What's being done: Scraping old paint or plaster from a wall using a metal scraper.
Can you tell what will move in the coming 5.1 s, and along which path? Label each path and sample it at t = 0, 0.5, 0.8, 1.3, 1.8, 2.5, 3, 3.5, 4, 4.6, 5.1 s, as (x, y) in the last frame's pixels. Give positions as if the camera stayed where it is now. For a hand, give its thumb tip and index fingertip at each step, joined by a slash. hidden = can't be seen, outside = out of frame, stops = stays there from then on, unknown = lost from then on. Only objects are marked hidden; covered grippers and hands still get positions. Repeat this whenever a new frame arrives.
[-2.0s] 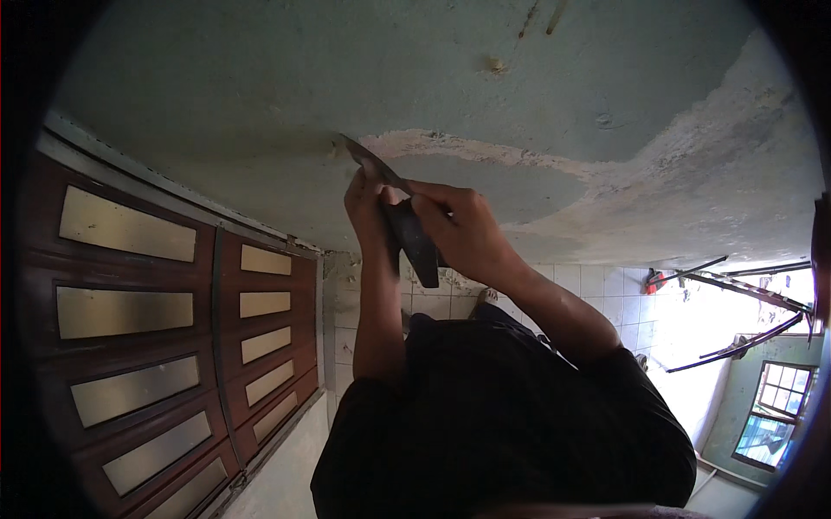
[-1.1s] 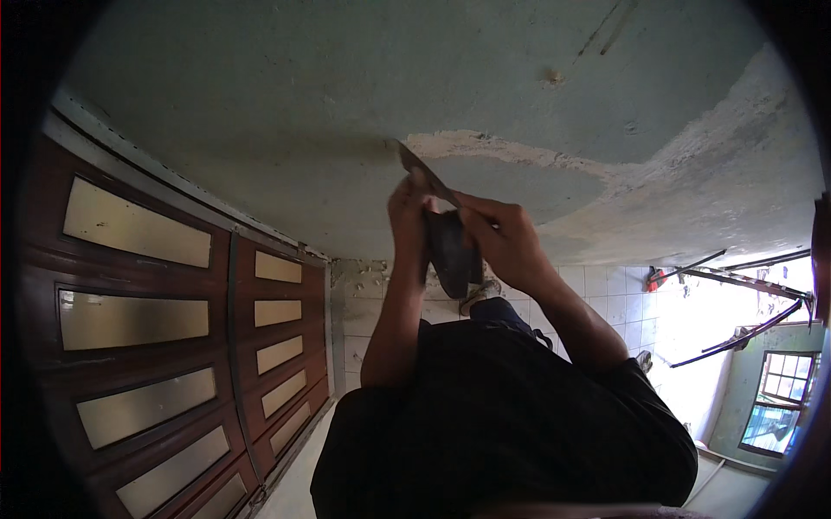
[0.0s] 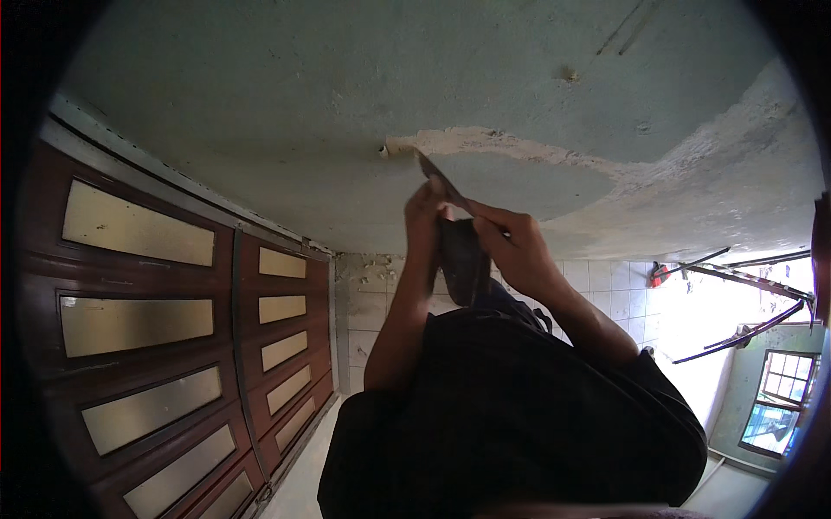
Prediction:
metal scraper: (443, 184) (412, 177) (418, 172) (403, 170) (434, 179) (404, 166) (399, 162) (425, 172) (418, 175) (375, 170) (394, 173)
bunch of dark scraper blades: (464, 258) (442, 245) (444, 244) (434, 243) (451, 257) (428, 241) (424, 240) (442, 253) (437, 255) (399, 245) (409, 249)
left hand: (429, 176)/(445, 191) (410, 176)/(423, 181) (418, 173)/(426, 187) (397, 162)/(412, 176) (415, 178)/(420, 184) (397, 162)/(408, 183) (393, 153)/(410, 173) (416, 168)/(424, 190) (401, 167)/(413, 185) (367, 173)/(380, 179) (386, 175)/(395, 177)
right hand: (478, 216)/(464, 196) (463, 206)/(449, 189) (467, 210)/(455, 193) (452, 203)/(436, 187) (462, 209)/(445, 191) (456, 199)/(439, 188) (447, 199)/(432, 186) (462, 212)/(442, 196) (451, 211)/(433, 199) (393, 201)/(373, 187) (416, 214)/(402, 194)

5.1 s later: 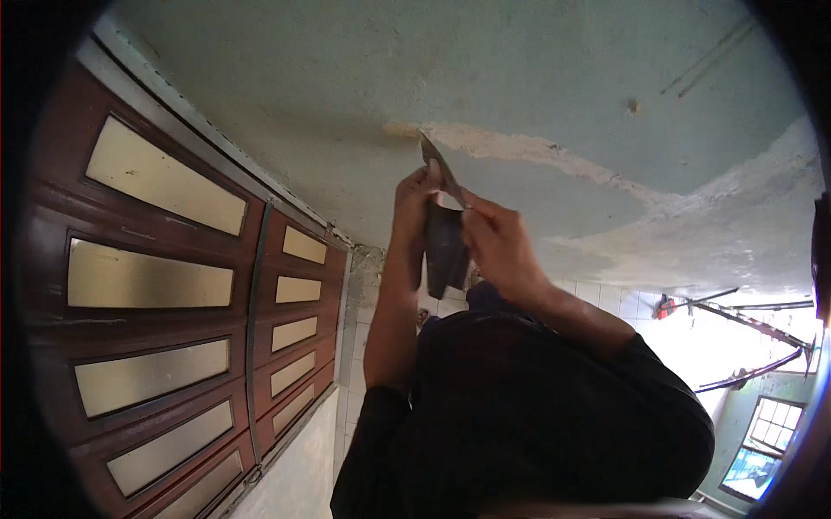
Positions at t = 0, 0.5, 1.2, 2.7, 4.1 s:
metal scraper: (443, 171) (436, 173) (482, 188) (465, 187) (464, 192)
bunch of dark scraper blades: (447, 248) (449, 250) (489, 262) (468, 258) (469, 262)
left hand: (433, 173)/(440, 176) (432, 173)/(448, 180) (461, 180)/(476, 190) (455, 175)/(469, 189) (444, 184)/(453, 192)
right hand: (464, 213)/(451, 193) (480, 211)/(464, 187) (507, 217)/(489, 201) (493, 223)/(481, 204) (495, 217)/(479, 201)

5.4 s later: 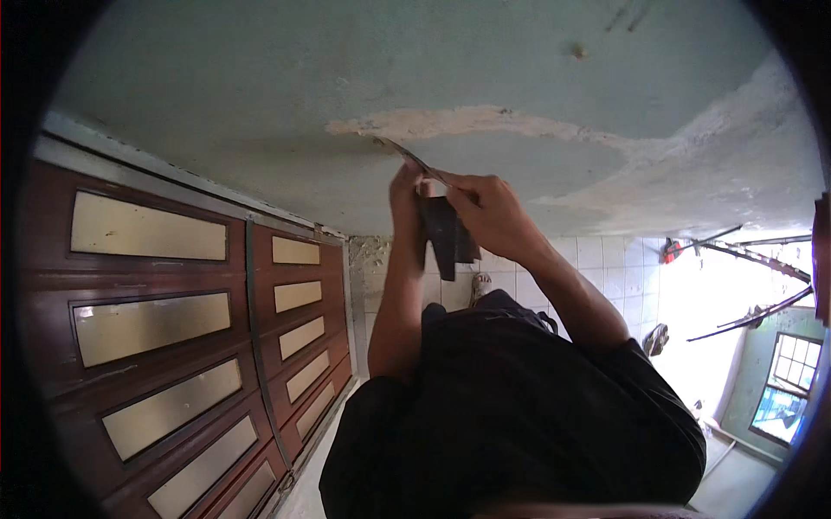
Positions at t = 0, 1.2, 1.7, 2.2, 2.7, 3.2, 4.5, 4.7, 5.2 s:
metal scraper: (414, 161) (433, 167) (423, 168) (424, 174) (418, 169) (409, 167) (396, 182) (367, 188) (403, 168)
bunch of dark scraper blades: (445, 234) (460, 237) (454, 241) (452, 244) (446, 240) (435, 233) (428, 245) (401, 243) (440, 234)
left hand: (413, 163)/(426, 164) (422, 163)/(438, 172) (419, 166)/(430, 175) (421, 173)/(430, 182) (418, 169)/(428, 177) (407, 166)/(418, 173) (388, 180)/(396, 187) (369, 186)/(379, 193) (401, 171)/(420, 178)
right hand: (456, 190)/(442, 174) (469, 190)/(452, 177) (459, 190)/(443, 178) (458, 196)/(441, 184) (456, 197)/(443, 186) (446, 191)/(430, 186) (420, 201)/(409, 194) (394, 204)/(385, 199) (443, 195)/(434, 183)

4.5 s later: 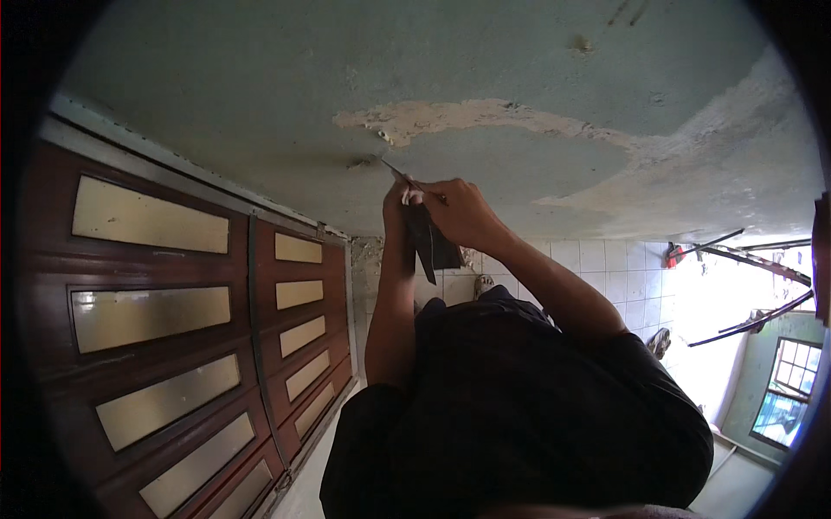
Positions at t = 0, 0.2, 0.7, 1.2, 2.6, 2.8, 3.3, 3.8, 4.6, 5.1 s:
metal scraper: (399, 175) (369, 181) (406, 160) (417, 168) (378, 175) (389, 183) (418, 163) (395, 164) (381, 173) (368, 171)
bunch of dark scraper blades: (430, 240) (403, 238) (443, 227) (448, 243) (414, 230) (419, 248) (452, 240) (431, 228) (417, 239) (407, 230)
left hand: (391, 174)/(399, 181) (372, 180)/(381, 187) (404, 163)/(423, 171) (411, 173)/(422, 177) (384, 184)/(398, 183) (390, 187)/(403, 192) (427, 167)/(435, 173) (402, 165)/(419, 173) (389, 181)/(396, 185) (378, 177)/(389, 178)
right hand: (423, 193)/(412, 186) (396, 196)/(388, 191) (447, 187)/(438, 174) (438, 194)/(426, 182) (402, 194)/(396, 192) (409, 206)/(402, 197) (458, 191)/(450, 179) (436, 183)/(419, 165) (407, 193)/(393, 178) (398, 189)/(391, 186)

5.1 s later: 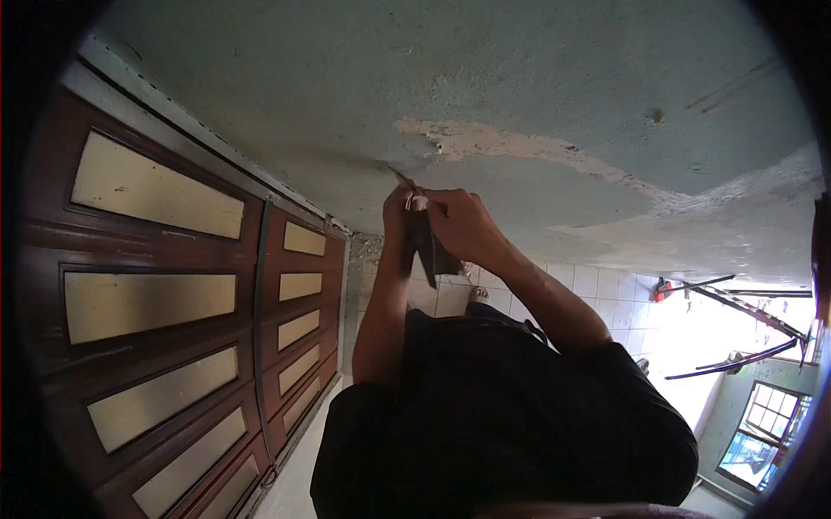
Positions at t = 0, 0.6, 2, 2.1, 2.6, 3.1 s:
metal scraper: (405, 182) (418, 189) (418, 186) (403, 191) (406, 193) (474, 197)
bunch of dark scraper blades: (430, 245) (433, 254) (426, 249) (416, 260) (412, 262) (457, 278)
left hand: (409, 188)/(419, 191) (409, 188)/(417, 193) (419, 192)/(429, 192) (413, 193)/(422, 193) (413, 194)/(423, 194) (469, 197)/(479, 204)
right hand: (440, 208)/(431, 203) (434, 208)/(425, 202) (429, 209)/(428, 210) (420, 213)/(419, 212) (424, 213)/(423, 211) (505, 235)/(497, 222)

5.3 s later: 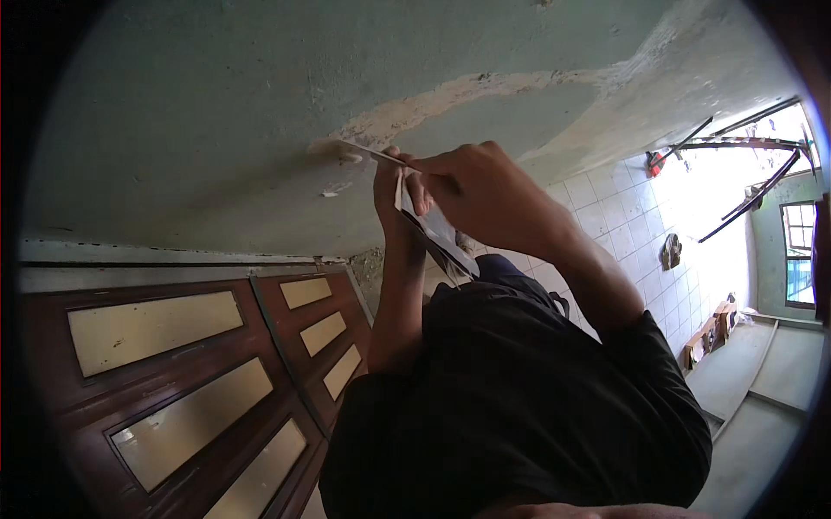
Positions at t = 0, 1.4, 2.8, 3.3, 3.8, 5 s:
metal scraper: (383, 156) (379, 186) (361, 193) (389, 181) (353, 191) (340, 192)
bunch of dark scraper blades: (439, 240) (429, 258) (403, 253) (426, 259) (402, 259) (389, 256)
left hand: (388, 163)/(401, 155) (386, 182)/(398, 188) (365, 191)/(383, 187) (382, 185)/(397, 186) (362, 191)/(374, 190) (345, 193)/(362, 196)
right hand: (434, 176)/(414, 173) (419, 198)/(410, 202) (399, 204)/(386, 200) (421, 201)/(410, 193) (398, 201)/(386, 192) (387, 202)/(376, 192)

